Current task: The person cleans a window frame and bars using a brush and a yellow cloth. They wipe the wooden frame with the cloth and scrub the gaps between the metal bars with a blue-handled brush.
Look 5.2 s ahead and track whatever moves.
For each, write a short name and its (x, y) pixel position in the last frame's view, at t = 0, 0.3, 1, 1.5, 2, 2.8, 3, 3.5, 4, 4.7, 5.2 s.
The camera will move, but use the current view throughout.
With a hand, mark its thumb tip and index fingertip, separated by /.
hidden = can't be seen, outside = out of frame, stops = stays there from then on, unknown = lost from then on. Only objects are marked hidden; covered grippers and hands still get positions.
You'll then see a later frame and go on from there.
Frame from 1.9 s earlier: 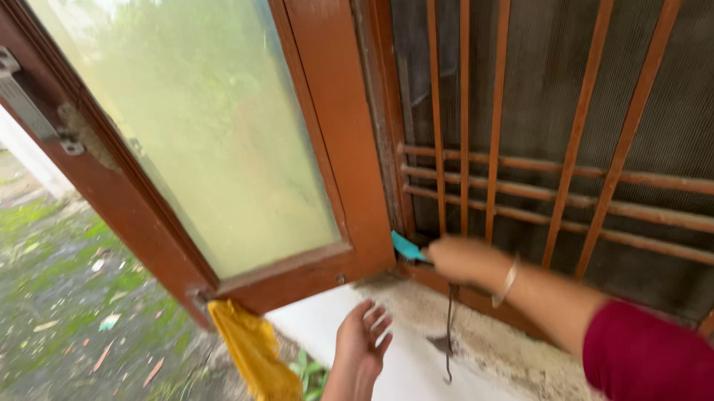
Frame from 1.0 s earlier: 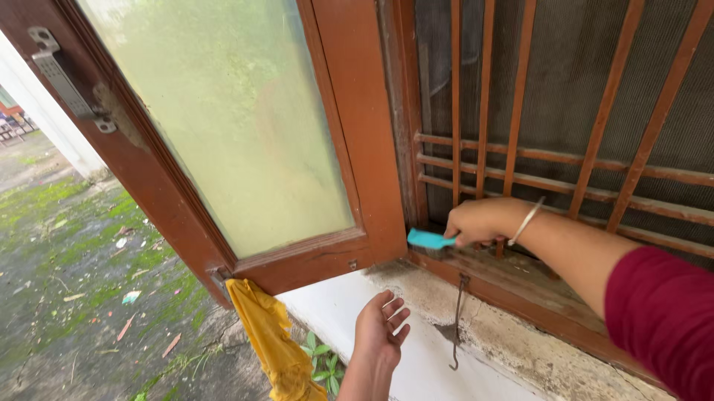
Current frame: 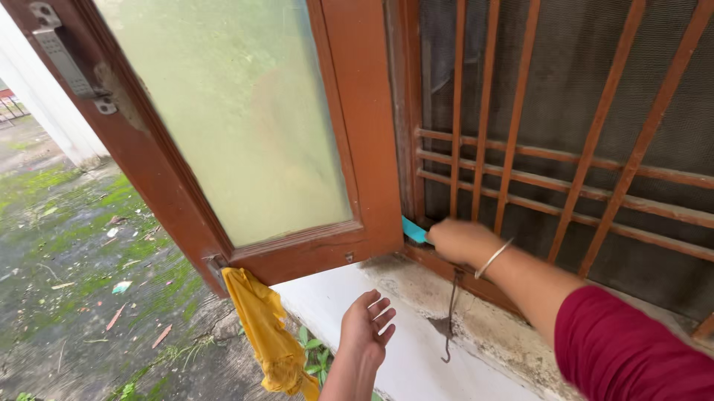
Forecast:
turquoise-handled cleaning brush: (426, 236) (438, 234) (445, 256) (452, 264) (454, 259) (462, 242) (455, 250) (451, 261) (453, 254) (449, 309) (431, 289)
left hand: (373, 290)/(380, 289) (364, 283)/(371, 287) (370, 287)/(377, 287) (360, 292)/(366, 289) (365, 293)/(372, 291) (364, 291)/(372, 290) (367, 288)/(373, 287) (365, 286)/(372, 284) (368, 280)/(376, 280) (375, 260)/(376, 260) (378, 272)/(382, 274)
right hand: (442, 244)/(436, 242) (463, 240)/(438, 231) (450, 270)/(434, 251) (464, 268)/(445, 257) (452, 266)/(440, 244) (464, 250)/(454, 230) (455, 259)/(447, 240) (452, 265)/(442, 251) (449, 259)/(443, 244) (452, 318)/(439, 303) (449, 309)/(441, 302)

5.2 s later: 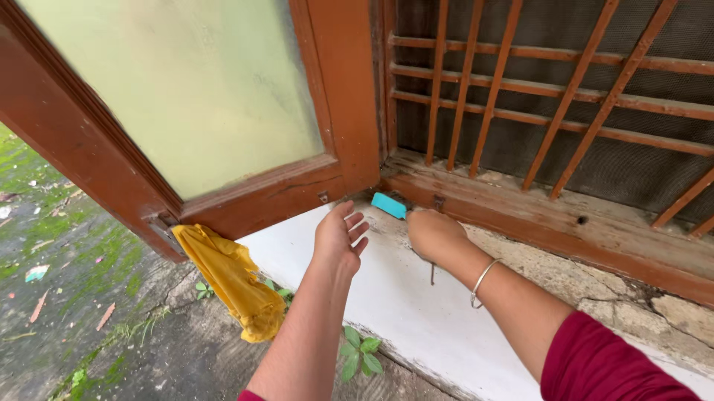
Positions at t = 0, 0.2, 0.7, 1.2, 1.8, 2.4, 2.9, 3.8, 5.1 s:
turquoise-handled cleaning brush: (404, 214) (409, 226) (371, 209) (387, 204) (360, 208) (341, 265) (332, 287) (304, 292) (294, 296)
left hand: (348, 204)/(352, 206) (337, 205)/(342, 203) (320, 218)/(324, 217) (307, 230)/(312, 228) (294, 233)/(300, 233) (321, 231)/(324, 235) (317, 260)/(329, 262) (302, 274)/(311, 275) (288, 277)/(296, 275)
right hand: (424, 230)/(415, 225) (418, 231)/(402, 219) (393, 218)/(390, 221) (404, 224)/(399, 222) (376, 223)/(367, 215) (355, 282)/(344, 270) (367, 252)/(382, 230) (372, 194)/(368, 192) (358, 193)/(360, 188)

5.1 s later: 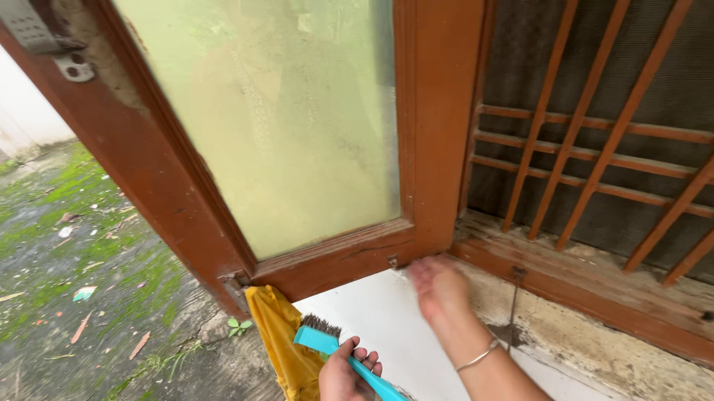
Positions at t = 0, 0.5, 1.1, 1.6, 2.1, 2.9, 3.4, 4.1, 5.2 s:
turquoise-handled cleaning brush: (354, 364) (355, 369) (358, 365) (338, 342) (374, 354) (393, 352) (372, 361) (529, 311) hidden
left hand: (349, 341)/(357, 340) (352, 346)/(359, 346) (351, 348)/(360, 347) (374, 336)/(379, 341) (395, 346)/(404, 349) (398, 343)/(408, 347) (382, 350)/(390, 353) (539, 293)/(538, 293) outside
right hand: (432, 259)/(433, 253) (415, 262)/(411, 267) (460, 260)/(456, 249) (472, 257)/(471, 256) (484, 269)/(477, 234) (446, 303)/(458, 274) (398, 303)/(405, 276) (555, 354)/(555, 340) unknown

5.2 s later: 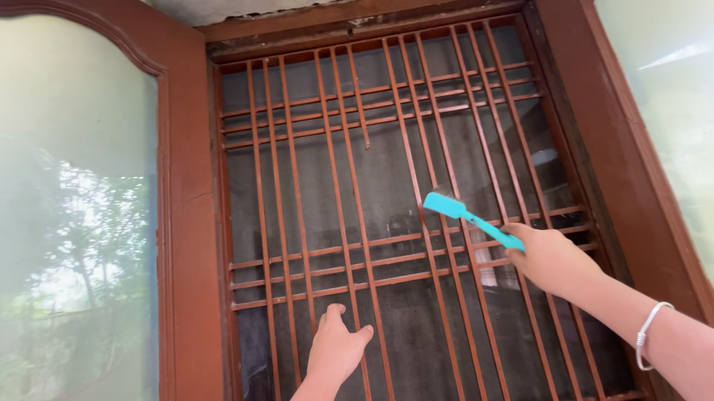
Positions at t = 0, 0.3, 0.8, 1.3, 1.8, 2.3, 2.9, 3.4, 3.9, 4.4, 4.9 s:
turquoise-handled cleaning brush: (480, 223) (446, 230) (429, 218) (390, 164) (376, 161) (359, 190) (384, 183) (404, 155) (409, 148) (426, 204) (417, 339)
left hand: (369, 328)/(339, 310) (356, 315)/(330, 294) (327, 338)/(301, 313) (336, 329)/(318, 308) (338, 308)/(319, 279) (329, 316)/(311, 267) (324, 321)/(311, 271) (324, 318)/(304, 277) (327, 307)/(303, 271) (325, 303)/(304, 267) (349, 360)/(332, 319)
right hand: (509, 252)/(504, 230) (470, 252)/(471, 237) (453, 242)/(452, 230) (413, 168)/(411, 171) (395, 179)/(388, 172) (383, 185)/(377, 172) (408, 192)/(403, 178) (428, 166)/(426, 160) (434, 168)/(434, 166) (448, 226)/(448, 214) (431, 379)/(436, 356)

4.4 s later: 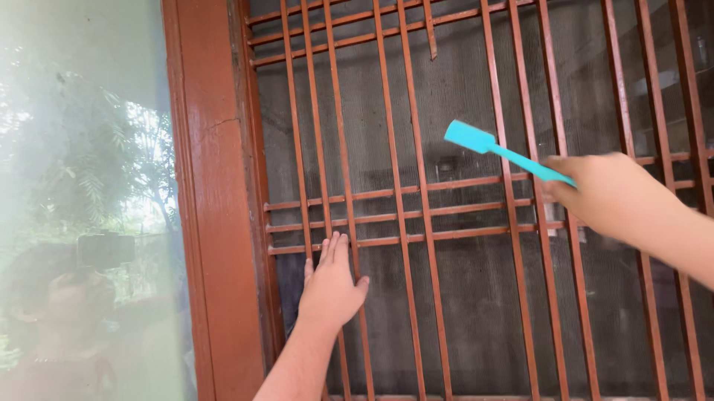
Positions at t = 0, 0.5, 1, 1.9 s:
turquoise-handled cleaning brush: (515, 158) (476, 331) (441, 260) (472, 267)
left hand: (364, 280)/(340, 234) (392, 356)/(373, 302) (397, 378)/(381, 325) (375, 339)/(363, 297)
right hand: (550, 191)/(547, 175) (494, 384)/(501, 355) (466, 296)/(474, 289) (499, 295)/(513, 287)

